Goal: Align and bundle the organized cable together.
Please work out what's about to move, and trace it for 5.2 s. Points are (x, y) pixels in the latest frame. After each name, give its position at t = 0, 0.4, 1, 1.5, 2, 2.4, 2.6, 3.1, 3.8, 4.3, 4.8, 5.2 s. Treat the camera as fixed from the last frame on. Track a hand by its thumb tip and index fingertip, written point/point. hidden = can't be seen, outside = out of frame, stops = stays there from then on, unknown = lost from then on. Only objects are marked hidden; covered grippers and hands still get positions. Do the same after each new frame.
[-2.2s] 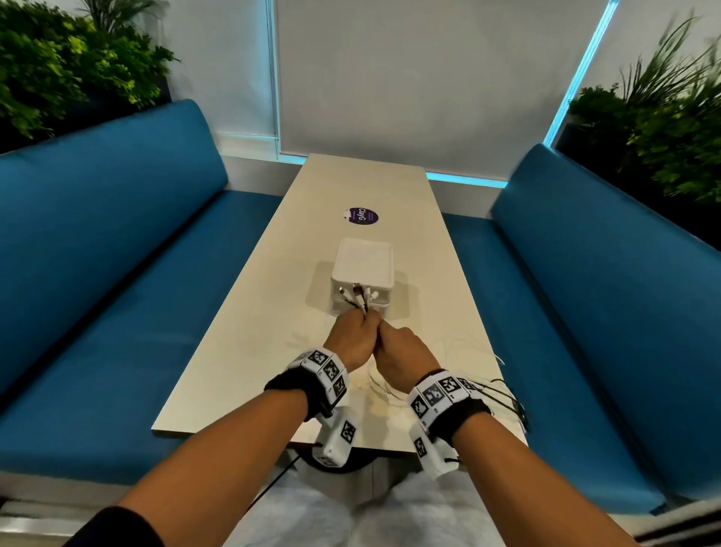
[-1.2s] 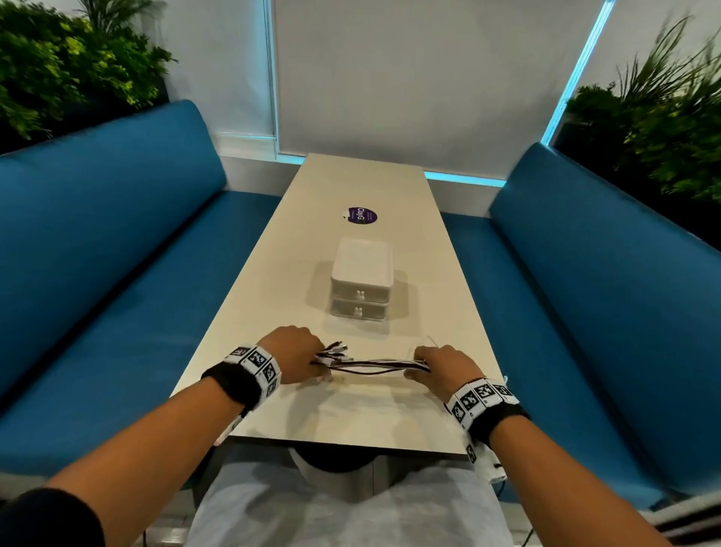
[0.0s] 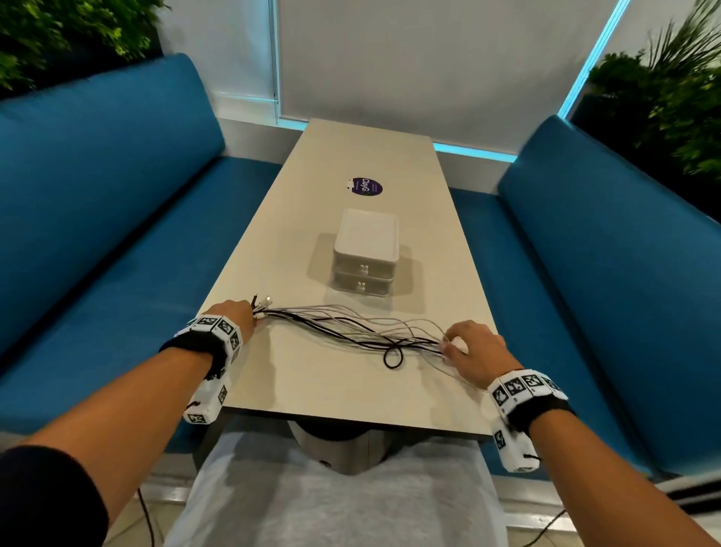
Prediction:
bundle of black and white cables: (355, 334) (347, 339) (375, 337) (373, 336) (373, 338) (373, 339) (383, 342) (371, 338) (385, 341) (384, 340) (389, 340) (379, 334)
right hand: (439, 345)/(443, 341) (423, 361)/(420, 357) (482, 350)/(502, 331) (484, 367)/(497, 368) (464, 362)/(478, 372) (487, 371)/(480, 367) (531, 369)/(532, 368) (467, 388)/(466, 365) (552, 388)/(566, 403) (522, 375)/(528, 370) (565, 408)/(592, 395) (551, 391)/(552, 383)

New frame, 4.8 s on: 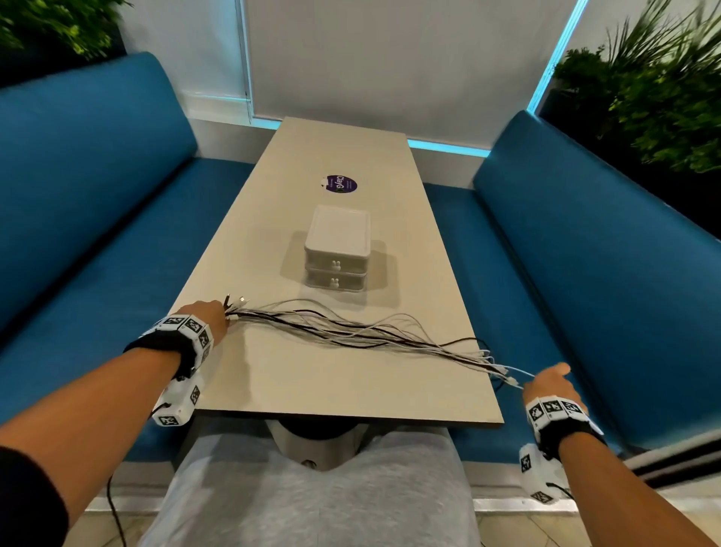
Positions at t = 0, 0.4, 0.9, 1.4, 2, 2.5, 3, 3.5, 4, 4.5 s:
bundle of black and white cables: (363, 334) (354, 329) (344, 347) (343, 286) (363, 261) (358, 286) (364, 295) (354, 294) stops
left hand: (241, 314)/(213, 329) (242, 312)/(214, 329) (287, 292)/(280, 286) (295, 267)/(291, 262) (230, 189)/(210, 205) (226, 211)/(205, 235) (233, 221)/(212, 245) (215, 222)/(198, 247) (222, 222)/(208, 242) (226, 227)/(213, 248)
right hand: (534, 391)/(559, 377) (520, 375)/(521, 368) (316, 308)/(338, 255) (343, 300)/(342, 298) (473, 331)/(488, 343) (467, 365)/(508, 376) (531, 371)/(536, 372) (505, 357)/(509, 369) (515, 382)/(523, 396) (546, 384)/(548, 374)

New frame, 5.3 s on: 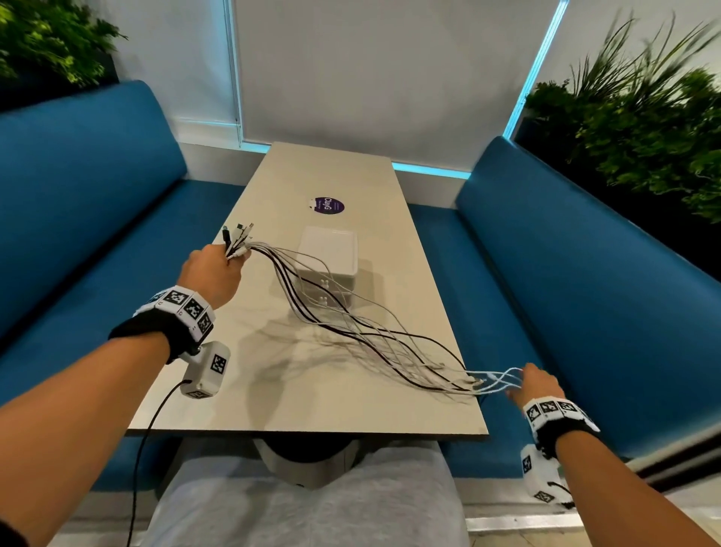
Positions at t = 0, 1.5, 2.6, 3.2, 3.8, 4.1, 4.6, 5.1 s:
bundle of black and white cables: (358, 332) (323, 333) (372, 341) (348, 350) (320, 327) (314, 325) (321, 320) (324, 319)
left hand: (244, 251)/(231, 270) (284, 275)/(276, 282) (290, 272)/(281, 280) (315, 301)/(316, 300) (271, 256)/(269, 276) (290, 268)/(286, 281) (315, 335)/(315, 319) (322, 331)/(308, 334)
right hand: (512, 394)/(527, 379) (302, 298)/(308, 296) (489, 421)/(503, 374) (316, 324)/(332, 276) (318, 341)/(333, 348) (332, 324)/(348, 346) (335, 312)/(346, 332) (334, 321)/(339, 335)

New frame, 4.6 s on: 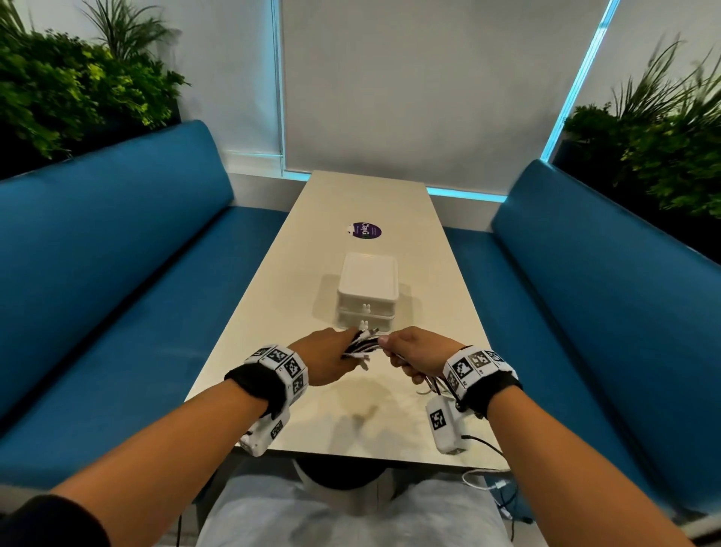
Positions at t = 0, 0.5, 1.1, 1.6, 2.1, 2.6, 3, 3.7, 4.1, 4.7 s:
bundle of black and white cables: (367, 344) (369, 343) (366, 334) (352, 352) (342, 345) (342, 345) (341, 360) (365, 362) (363, 362) (340, 311)
left hand: (361, 359)/(360, 343) (367, 355)/(352, 358) (346, 318)/(339, 337) (380, 338)/(373, 359) (355, 303)/(357, 318) (347, 300)/(352, 323) (346, 285)/(340, 315) (356, 377)/(362, 362) (354, 371)/(348, 368) (324, 313)/(319, 319)
right hand: (381, 337)/(392, 357) (379, 346)/(383, 360) (375, 360)/(382, 366) (359, 385)/(354, 386) (362, 376)/(366, 384) (361, 371)/(361, 378) (376, 385)/(387, 391) (375, 364)/(384, 375) (372, 367)/(377, 374) (381, 349)/(380, 363)

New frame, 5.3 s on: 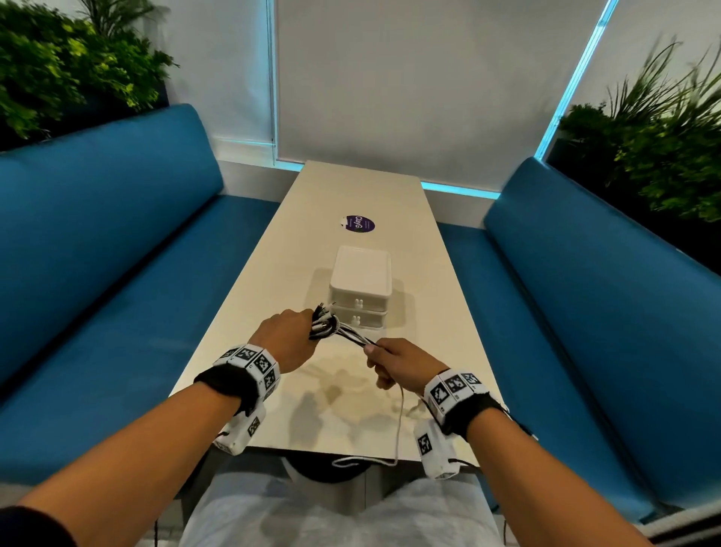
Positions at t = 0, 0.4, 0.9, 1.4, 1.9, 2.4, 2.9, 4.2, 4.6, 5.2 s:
bundle of black and white cables: (331, 326) (320, 317) (340, 349) (327, 338) (316, 326) (343, 315) (359, 333) (360, 355) (355, 353) (343, 338)
left hand: (312, 331)/(307, 329) (304, 322)/(297, 321) (375, 335)/(359, 356) (331, 295)/(344, 326) (334, 283)/(329, 314) (364, 290)/(355, 322) (379, 344)/(362, 338) (345, 364)/(344, 367) (346, 360)/(341, 364) (373, 354)/(353, 359)
right hand: (366, 345)/(371, 368) (360, 337)/(368, 355) (355, 364)/(353, 364) (346, 375)/(353, 354) (357, 379)/(365, 383) (358, 378)/(361, 386) (362, 377)/(367, 377) (371, 373)/(377, 376) (367, 367)/(373, 367) (386, 366)/(377, 362)

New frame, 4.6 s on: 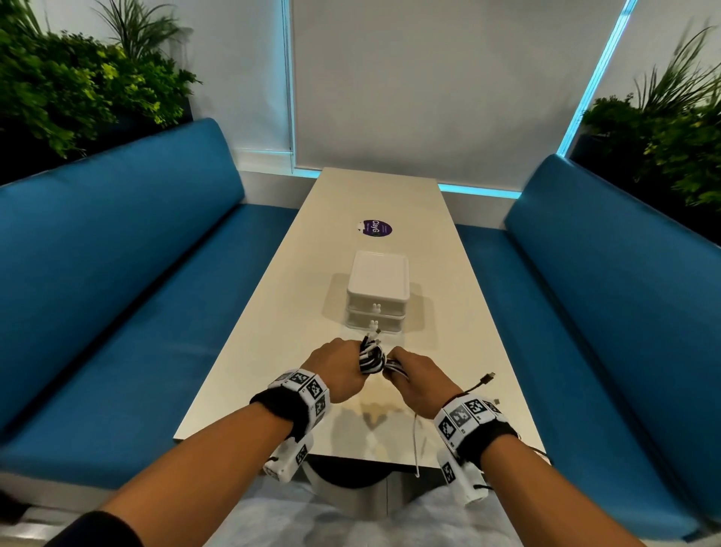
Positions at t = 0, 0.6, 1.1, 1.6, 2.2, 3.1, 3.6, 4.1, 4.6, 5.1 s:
bundle of black and white cables: (373, 358) (361, 342) (374, 351) (371, 337) (370, 325) (370, 321) (376, 363) (382, 372) (359, 338) (365, 346)
left hand: (364, 365)/(360, 369) (391, 359)/(371, 364) (398, 357)/(391, 362) (383, 352)/(381, 354) (388, 326)/(384, 337) (387, 332)/(377, 341) (381, 394)/(373, 388) (379, 419)/(384, 390) (370, 367)/(362, 364) (365, 372)/(359, 369)
right hand: (386, 372)/(391, 372) (405, 371)/(396, 367) (384, 387)/(377, 363) (371, 404)/(367, 388) (365, 391)/(366, 391) (355, 398)/(366, 410) (363, 402)/(373, 409) (379, 394)/(378, 399) (379, 385)/(379, 353) (376, 375)/(373, 388)

